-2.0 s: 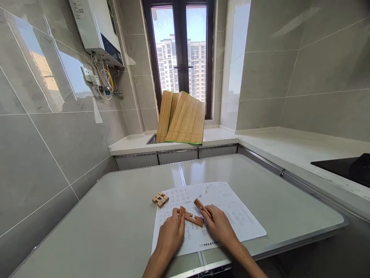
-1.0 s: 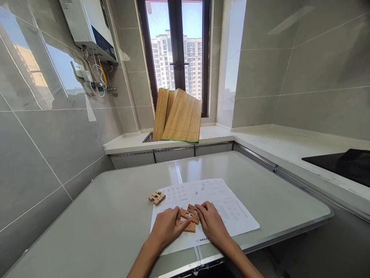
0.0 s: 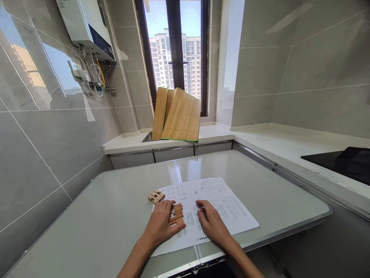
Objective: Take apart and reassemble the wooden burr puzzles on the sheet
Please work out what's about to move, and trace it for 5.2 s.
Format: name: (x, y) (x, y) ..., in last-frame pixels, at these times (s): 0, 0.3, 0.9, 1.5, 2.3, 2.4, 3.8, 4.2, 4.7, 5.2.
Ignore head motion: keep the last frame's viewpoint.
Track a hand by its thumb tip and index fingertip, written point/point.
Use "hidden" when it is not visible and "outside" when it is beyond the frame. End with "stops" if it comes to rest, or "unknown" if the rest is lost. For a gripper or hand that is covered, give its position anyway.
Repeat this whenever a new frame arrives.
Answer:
flat wooden slat with closed slot: (177, 222) (164, 217) (155, 222) stops
flat wooden slat with side notch: (177, 215) (164, 211) (157, 214) stops
flat wooden slat with side notch: (176, 208) (163, 205) (158, 207) stops
left hand: (184, 226)/(178, 206) (170, 219)/(163, 202) (146, 191)/(142, 200) (150, 194)/(145, 202) (150, 194)/(145, 203) (150, 194)/(145, 203) (150, 194)/(146, 203) (150, 195)/(145, 203) (155, 196)/(151, 197) (165, 194)/(158, 187)
right hand: (201, 211)/(196, 204) (200, 212)/(196, 205) (197, 212)/(194, 217) stops

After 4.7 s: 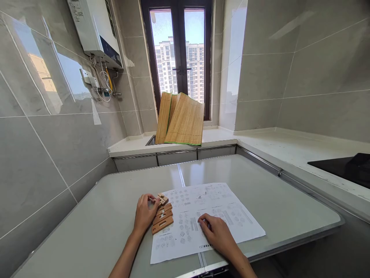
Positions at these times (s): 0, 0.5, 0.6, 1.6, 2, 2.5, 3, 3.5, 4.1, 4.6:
light notched wooden block: (159, 198) (160, 196) (159, 196) (176, 205) (195, 218) (190, 217) (189, 210) (186, 208) (183, 205) (183, 206)
light notched wooden block: (162, 199) (162, 198) (161, 197) (181, 204) (198, 218) (194, 218) stops
light notched wooden block: (165, 201) (165, 199) (164, 199) (186, 202) (202, 217) (202, 216) (201, 214) stops
left hand: (159, 199)/(155, 201) (169, 198)/(162, 191) (168, 198)/(161, 191) (187, 212)/(183, 195) (205, 231)/(203, 207) (194, 232)/(191, 211) (194, 222)/(190, 201) (195, 218)/(188, 198) (191, 212)/(184, 198) (190, 211)/(184, 199)
right hand: (201, 220)/(200, 226) (202, 220)/(200, 225) (202, 220)/(200, 225) (203, 217)/(200, 222) (207, 215)/(203, 215) (204, 219)/(203, 213) (207, 217)/(204, 213) (207, 216)/(201, 211) (207, 217)/(204, 213) (201, 228)/(193, 218)

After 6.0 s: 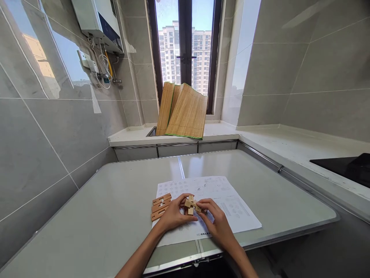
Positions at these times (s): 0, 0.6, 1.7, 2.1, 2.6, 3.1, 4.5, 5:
light notched wooden block: (190, 205) (191, 207) (192, 209) (194, 208) (197, 204) (198, 203) (193, 202) (196, 211)
light notched wooden block: (189, 203) (188, 210) (196, 209) (190, 206) (194, 203) (194, 203) (194, 197) (197, 205)
light notched wooden block: (198, 208) (197, 211) (203, 208) (202, 209) (204, 208) (202, 210) (207, 197) (206, 200)
left hand: (199, 222)/(196, 199) (199, 223)/(196, 200) (201, 217)/(199, 207) (197, 208)/(197, 207) (196, 208)/(197, 202) (195, 206)/(196, 202) (189, 198)/(191, 199) (193, 204)/(195, 209)
right hand: (202, 212)/(196, 207) (200, 215)/(194, 210) (201, 210)/(203, 208) (199, 212)/(202, 214) (200, 211)/(201, 217) (199, 212)/(202, 219) (212, 201)/(211, 199) (209, 208)/(204, 196)

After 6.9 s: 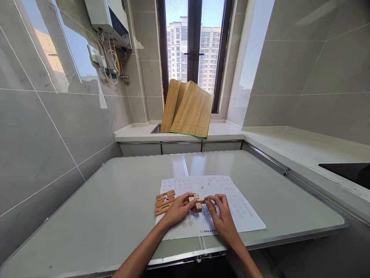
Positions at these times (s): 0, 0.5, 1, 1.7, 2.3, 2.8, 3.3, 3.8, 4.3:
flat wooden slat with closed slot: (163, 209) (163, 209) (163, 209) (163, 209) (163, 209) (163, 209) (163, 209) (163, 209) (171, 205)
light notched wooden block: (198, 205) (198, 204) (199, 208) (199, 207) (199, 205) (200, 206) (221, 182) (226, 181) (226, 181)
light notched wooden block: (199, 200) (198, 198) (197, 201) (198, 202) (200, 203) (199, 205) (219, 181) (224, 181) (226, 180)
light notched wooden block: hidden (209, 207) (204, 204) (203, 205) (202, 205) (202, 207) (222, 182) (226, 182) (227, 182)
left hand: (198, 200)/(201, 198) (197, 201)/(198, 196) (199, 204)/(200, 198) (202, 209)/(202, 200) (204, 216)/(204, 198) (202, 219)/(204, 195) (197, 205)/(195, 191) (197, 205)/(198, 200) (177, 205)/(177, 194)
right hand: (210, 203)/(207, 203) (206, 205)/(210, 205) (205, 207)/(203, 204) (207, 207)/(203, 204) (210, 204)/(205, 199) (208, 205)/(208, 218) (225, 179)/(226, 189) (231, 177)/(233, 186) (207, 211)/(210, 222)

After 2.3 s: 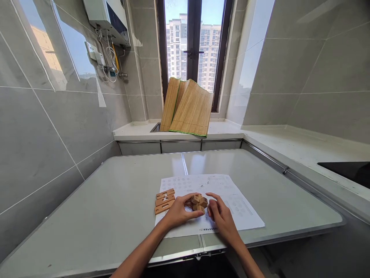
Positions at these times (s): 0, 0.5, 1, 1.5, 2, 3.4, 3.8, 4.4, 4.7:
flat wooden slat with closed slot: (164, 207) (164, 207) (164, 207) (164, 207) (171, 203) (186, 223) (196, 210) (193, 181) (193, 182)
flat wooden slat with side notch: (165, 193) (165, 193) (165, 193) (165, 193) hidden (183, 202) (183, 192) (185, 187) (185, 186)
light notched wooden block: (199, 204) (200, 204) (220, 181) (225, 180) stops
light notched wooden block: (199, 202) (198, 203) (219, 180) (224, 179) stops
light notched wooden block: (201, 203) (201, 205) (221, 181) (225, 181) stops
left hand: (204, 215)/(203, 196) (202, 218)/(203, 194) (196, 203)/(195, 190) (196, 203)/(197, 199) (176, 204)/(177, 193) (184, 202)/(176, 209) (182, 190)/(181, 197) (184, 182)/(181, 190) (183, 182)/(179, 190)
right hand: (210, 202)/(204, 197) (207, 203)/(207, 217) (225, 177)/(225, 188) (231, 176)/(232, 185) (207, 210)/(209, 220) (186, 229)/(188, 208) (193, 218)/(196, 195) (195, 190)/(194, 175) (195, 192)/(194, 176)

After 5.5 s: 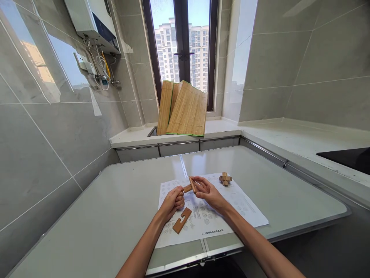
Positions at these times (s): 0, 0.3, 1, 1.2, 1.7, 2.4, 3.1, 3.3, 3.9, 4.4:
flat wooden slat with closed slot: (193, 185) (192, 186) (191, 192) (190, 195) (189, 197) (189, 198) (178, 185) (178, 183) (175, 181) (184, 185)
flat wooden slat with side notch: (182, 220) (182, 220) (182, 220) (182, 220) (182, 220) (182, 220) (182, 220) (183, 221) (191, 189) (191, 190)
flat wooden slat with side notch: (186, 190) (185, 190) (186, 193) (187, 195) (192, 195) (192, 196) (177, 186) (177, 185) (176, 183) (185, 186)
left hand: (182, 187)/(179, 194) (182, 186)/(180, 193) (182, 188)/(180, 196) (184, 189)/(181, 197) (186, 191)/(185, 198) (187, 191)/(185, 198) (177, 184)/(178, 187) (176, 185)/(178, 185) (175, 184)/(177, 183) (184, 190)/(187, 189)
right hand: (197, 195)/(194, 179) (195, 198)/(194, 180) (195, 205)/(194, 186) (194, 208)/(193, 188) (193, 211)/(190, 189) (192, 210)/(189, 188) (189, 225)/(183, 208) (188, 226)/(186, 214) (195, 192)/(193, 190) (196, 191)/(194, 188)

